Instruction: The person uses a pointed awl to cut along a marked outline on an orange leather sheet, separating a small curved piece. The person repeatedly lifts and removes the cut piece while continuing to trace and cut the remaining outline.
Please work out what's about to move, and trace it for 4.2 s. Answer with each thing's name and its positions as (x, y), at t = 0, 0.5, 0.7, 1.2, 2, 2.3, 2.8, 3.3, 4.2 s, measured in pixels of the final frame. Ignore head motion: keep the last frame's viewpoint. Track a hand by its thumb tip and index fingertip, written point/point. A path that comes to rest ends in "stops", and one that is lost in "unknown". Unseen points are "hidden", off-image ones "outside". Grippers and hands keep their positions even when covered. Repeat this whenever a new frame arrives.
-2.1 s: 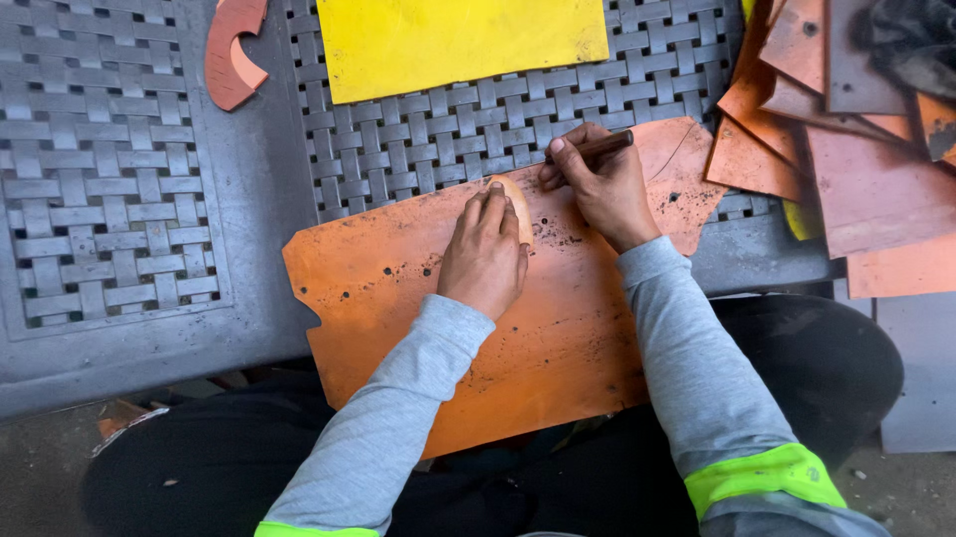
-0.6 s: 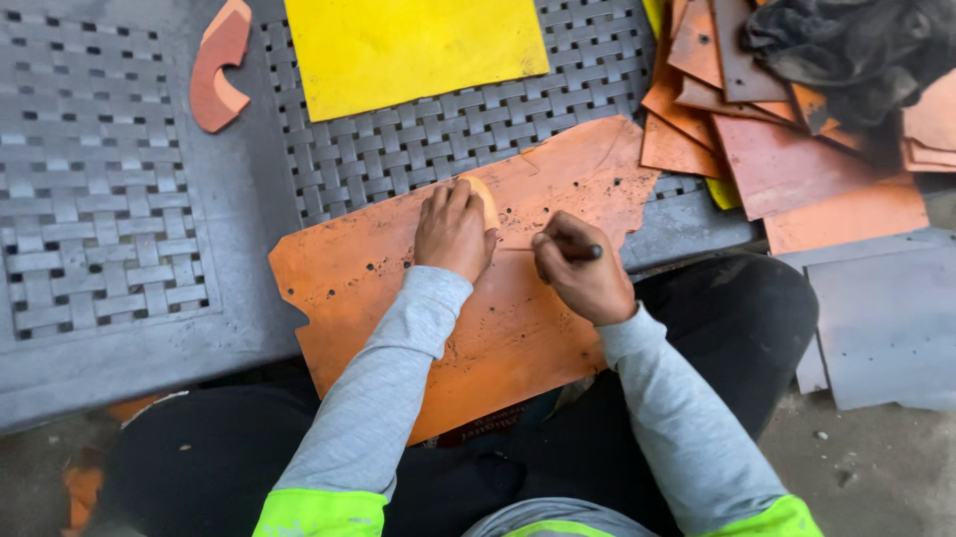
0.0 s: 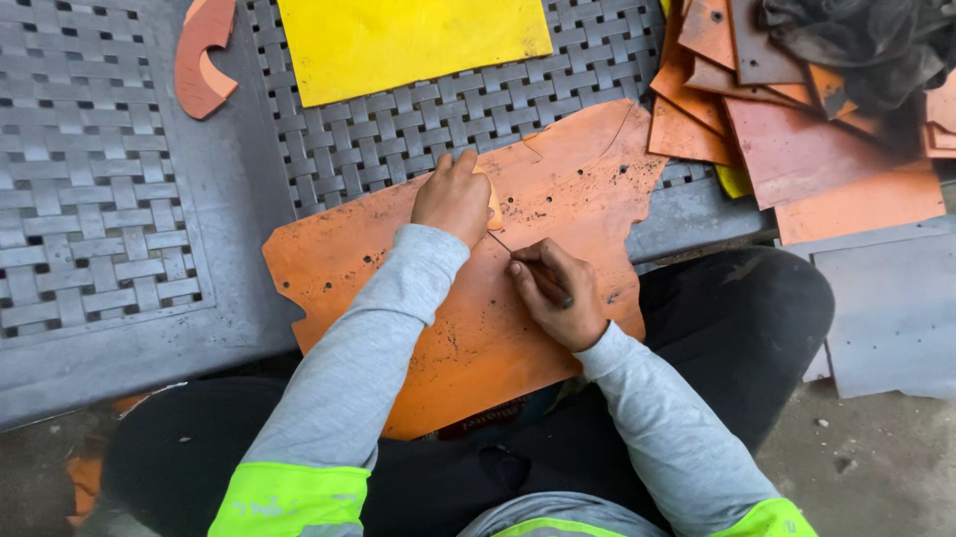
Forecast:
awl with brown wooden handle: (533, 270) (533, 264) (536, 266) (568, 248) (464, 97) (462, 93) (514, 41) (550, 175) (493, 195)
small curved orange template piece: (490, 201) (492, 199) (495, 198) (497, 187) (475, 166) (473, 164) (484, 162) (497, 174) (488, 161)
left hand: (486, 217)/(475, 202) (488, 217)/(477, 199) (482, 210)/(478, 201) (484, 206)/(483, 206) (521, 192)/(492, 164) (518, 195)/(493, 165) (510, 184)/(488, 164) (511, 207)/(452, 135) (486, 200)/(466, 151)
right hand: (517, 265)/(521, 257) (517, 258)/(520, 253) (518, 258)/(521, 256) (553, 234)/(555, 238) (454, 119)/(463, 117) (451, 115)/(459, 113) (497, 54)/(505, 52) (527, 181)/(525, 170) (483, 204)/(481, 181)

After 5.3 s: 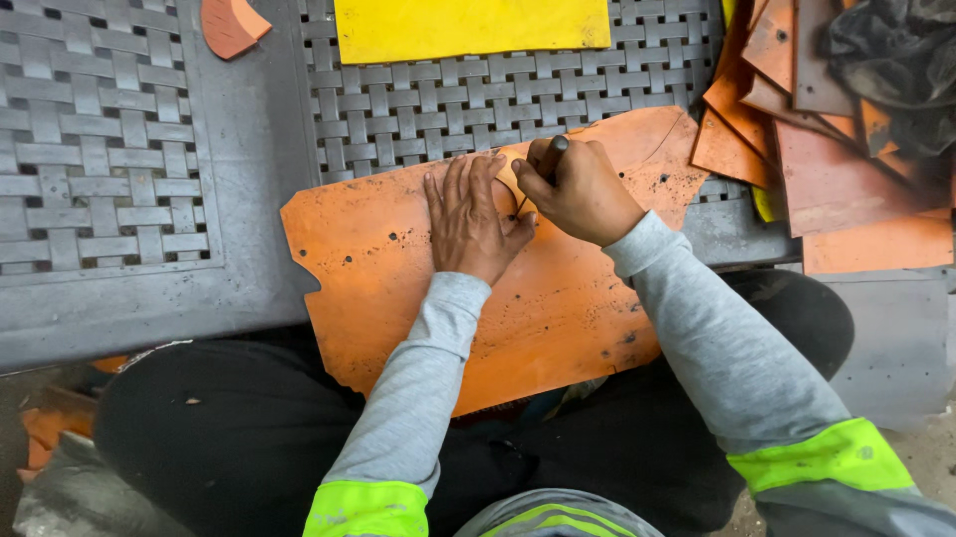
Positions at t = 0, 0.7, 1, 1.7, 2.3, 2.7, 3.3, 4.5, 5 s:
awl with brown wooden handle: (544, 167) (535, 151) (535, 148) (532, 144) (504, 173) (703, 165) (658, 165) (674, 140) (669, 131)
large orange sheet with a row of holes: (490, 260) (490, 260) (490, 260) (490, 260) (490, 260) (490, 260) (490, 260) (496, 260) (500, 240)
small curved orange template piece: (514, 176) (519, 183) (520, 184) (521, 185) (510, 205) (515, 177) (458, 179) (405, 230) (403, 210)
left hand: (531, 223)/(493, 156) (532, 220)/(487, 154) (534, 222)/(485, 155) (533, 221)/(485, 155) (529, 228)/(490, 158) (525, 220)/(491, 155) (464, 208)/(456, 161) (414, 258)/(379, 210) (405, 244)/(385, 186)
right hand: (519, 165)/(550, 183) (514, 148)/(538, 169) (514, 147)/(540, 165) (515, 144)/(541, 164) (479, 175)/(491, 173) (669, 155)/(661, 149) (650, 162)/(650, 145) (660, 135)/(657, 117) (657, 129)/(654, 130)

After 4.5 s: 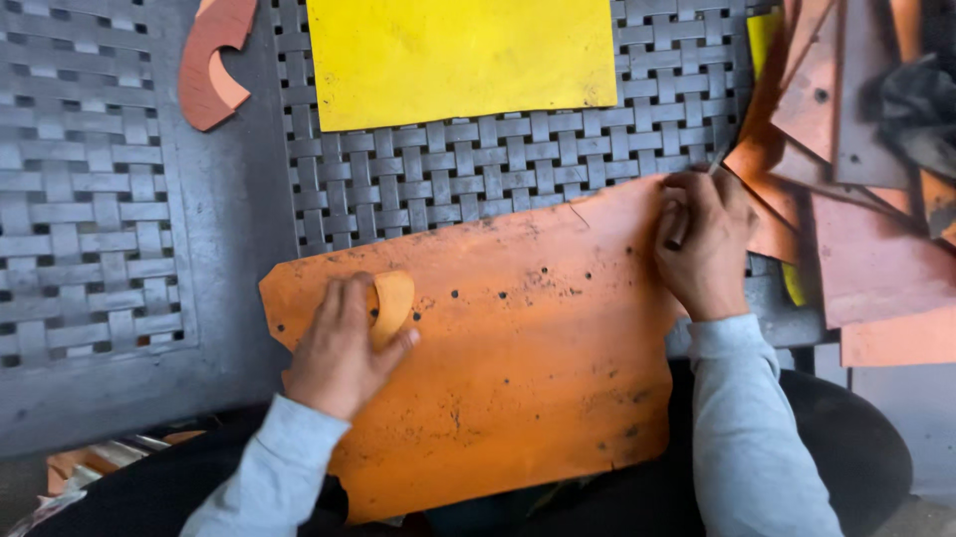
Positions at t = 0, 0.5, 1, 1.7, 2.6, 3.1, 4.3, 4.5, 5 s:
awl with brown wooden handle: (690, 209) (685, 197) (682, 189) (596, 275) (570, 290) (569, 293) (566, 293) stops
large orange sheet with a row of holes: (485, 343) (490, 328) (488, 323) (468, 367) stops
small curved orange template piece: (393, 303) (392, 281) (386, 266) (536, 263) (530, 260) stops
left hand: (402, 332)/(366, 282) (394, 316)/(373, 257) (391, 297)/(371, 266) (515, 243)/(536, 216) (494, 234)/(508, 223) (494, 239)/(508, 226) (496, 239)/(506, 228) (496, 239)/(506, 228) (486, 228)/(505, 228)
right hand: (675, 203)/(671, 183) (671, 195)/(669, 195) (665, 193)/(666, 188) (578, 289)/(569, 259) (559, 316)/(545, 283) (553, 316)/(542, 286) (552, 317)/(541, 286) (551, 317)/(542, 290) (553, 313)/(537, 284)

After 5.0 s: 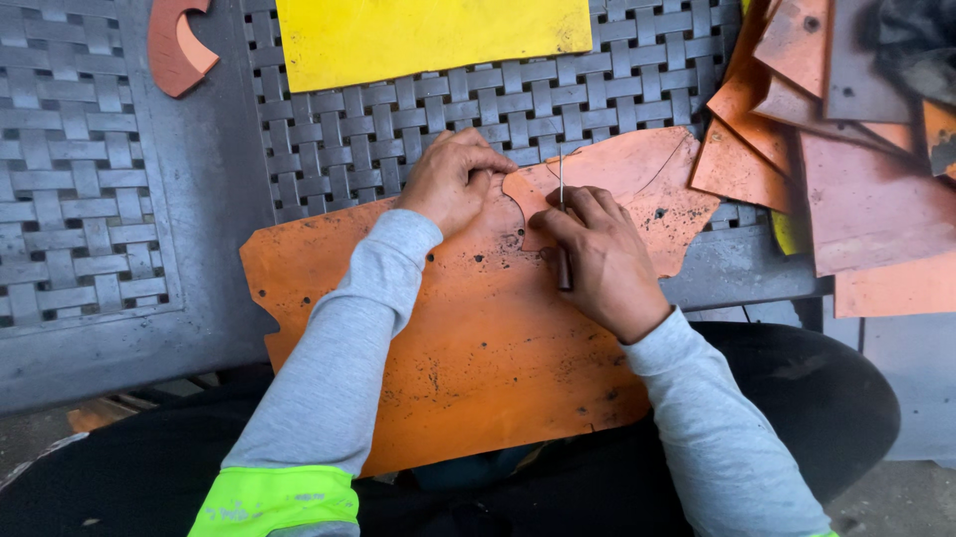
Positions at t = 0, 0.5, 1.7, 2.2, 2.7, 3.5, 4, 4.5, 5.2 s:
awl with brown wooden handle: (563, 228) (559, 226) (592, 179) (583, 181) (618, 225) (610, 294) (590, 282) (669, 254) (519, 99)
small curved orange template piece: (527, 198) (535, 202) (534, 210) (541, 214) (546, 218) (540, 221) (542, 212) (547, 210) (536, 177)
left hand: (488, 174)/(507, 173) (517, 238)/(526, 197) (532, 242)/(525, 209) (534, 242)/(527, 207) (538, 243)/(529, 208) (527, 227)/(521, 223) (530, 233)/(520, 220) (524, 225)/(528, 220) (588, 227)/(565, 181)
right hand: (557, 250)/(539, 220) (562, 247)/(542, 208) (575, 166)/(574, 175) (561, 172)/(573, 182) (592, 209)/(602, 228) (591, 279)/(586, 280) (569, 272)/(569, 272) (642, 243)/(645, 236) (499, 115)/(524, 127)

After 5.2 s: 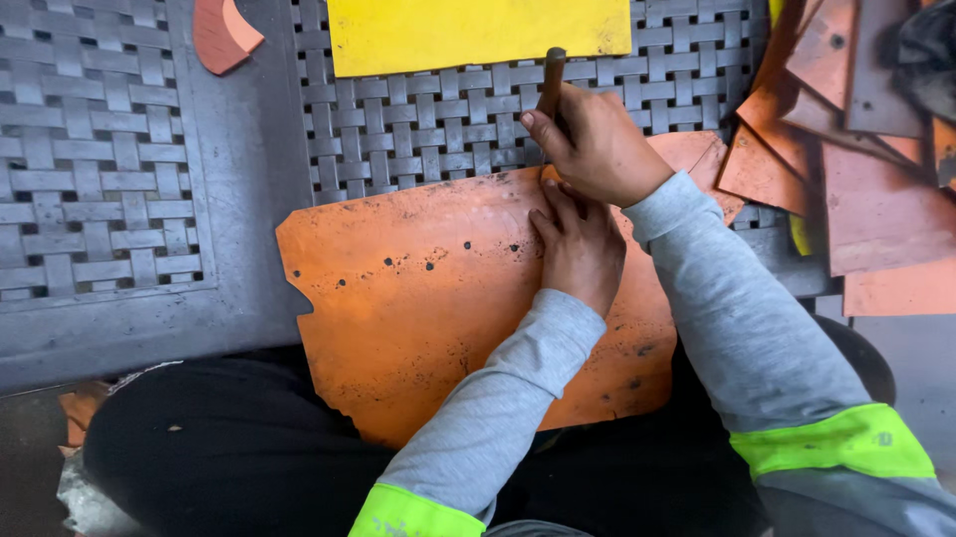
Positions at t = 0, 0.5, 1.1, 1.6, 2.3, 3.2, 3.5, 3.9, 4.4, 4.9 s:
awl with brown wooden handle: (548, 104) (540, 105) (681, 148) (617, 180) (569, 157) (556, 173) (690, 207) (626, 255) stops
small curved orange template piece: (554, 180) (553, 181) (563, 197) (571, 192) (561, 206) (548, 202) (569, 200) (578, 197) stops
left hand: (601, 230)/(582, 185) (598, 228)/(578, 194) (568, 237)/(551, 197) (574, 237)/(549, 165) (572, 240)/(547, 168) (578, 237)/(518, 151) (570, 233)/(556, 183) (558, 217)/(565, 183) (557, 224)/(568, 177) (559, 225)/(571, 176)
right hand: (529, 119)/(550, 132) (525, 123)/(538, 127) (650, 151)/(649, 155) (592, 179)/(594, 190) (552, 168)/(569, 183) (529, 171)/(540, 162) (668, 202)/(656, 204) (609, 254)/(600, 248) (599, 252)/(589, 245) (603, 256)/(596, 250)

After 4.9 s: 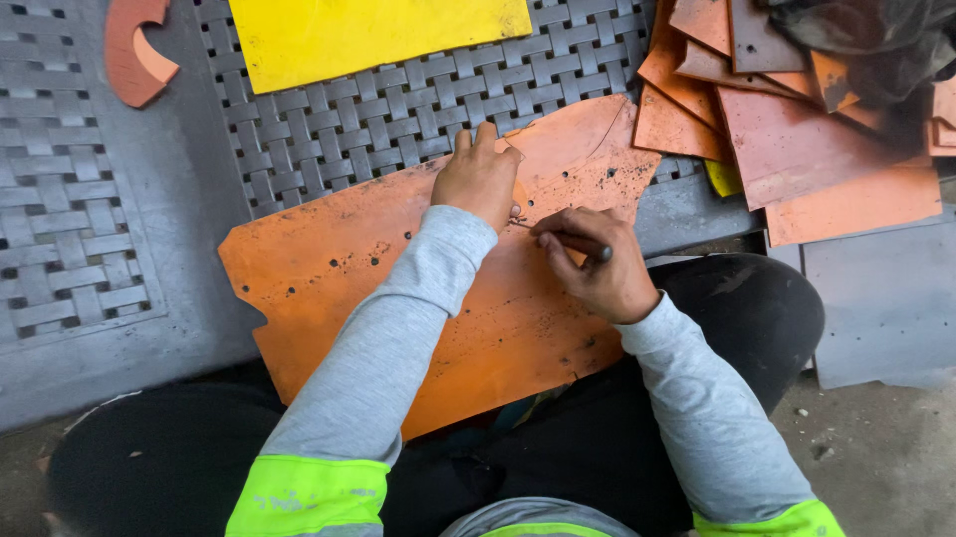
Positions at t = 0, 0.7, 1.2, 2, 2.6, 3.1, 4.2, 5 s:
awl with brown wooden handle: (565, 239) (595, 231) (557, 303) (602, 140) (456, 249) (423, 297) (696, 96) (589, 165)
large orange sheet with a row of holes: (444, 272) (444, 272) (415, 281) (400, 301) (421, 307) (423, 309) (401, 294) (401, 294)
small curved orange template piece: (517, 178) (493, 183) (434, 180) (396, 225) (407, 213) hidden (319, 290) hidden
left hand: (509, 214)/(513, 164) (512, 211)/(484, 169) (427, 221)/(424, 193) (239, 344)/(171, 327) (255, 324)/(205, 300) (266, 327)/(216, 301) (341, 308)/(322, 278) outside
right hand: (547, 239)/(540, 234) (601, 222)/(586, 202) (560, 308)/(546, 276) (579, 137)/(572, 131) (468, 283)/(426, 239) (432, 322)/(398, 295) (665, 81)/(660, 77) (565, 149)/(558, 146)

